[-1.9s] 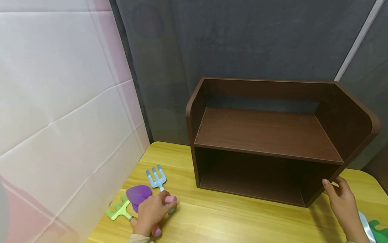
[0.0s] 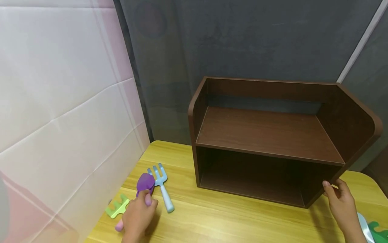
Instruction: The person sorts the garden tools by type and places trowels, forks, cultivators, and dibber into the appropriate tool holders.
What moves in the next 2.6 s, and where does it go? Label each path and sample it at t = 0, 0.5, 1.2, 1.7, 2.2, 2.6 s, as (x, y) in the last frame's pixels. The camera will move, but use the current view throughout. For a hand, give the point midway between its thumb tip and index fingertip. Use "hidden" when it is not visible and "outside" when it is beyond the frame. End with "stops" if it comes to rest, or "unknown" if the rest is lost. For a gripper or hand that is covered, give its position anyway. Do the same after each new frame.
purple trowel with pink handle: (146, 187) (145, 187) (143, 188) (141, 186) (141, 181) (140, 177)
left hand: (144, 195) (140, 194) (135, 194) (133, 193) (132, 189) (131, 185)

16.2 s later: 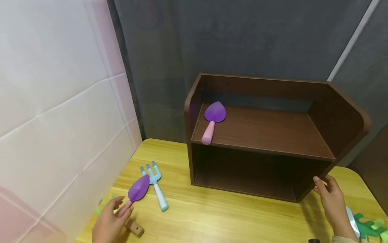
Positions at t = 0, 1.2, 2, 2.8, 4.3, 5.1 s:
purple trowel with pink handle: (132, 199) (133, 199) (134, 199) (132, 192) (141, 143) (169, 122)
left hand: (120, 202) (119, 206) (120, 205) (116, 200) (121, 155) (141, 137)

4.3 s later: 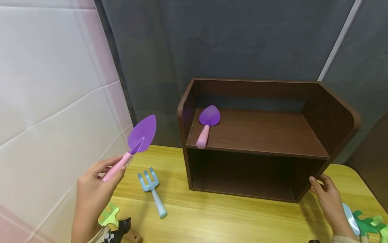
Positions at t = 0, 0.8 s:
purple trowel with pink handle: (132, 151) (152, 130)
left hand: (116, 162) (135, 144)

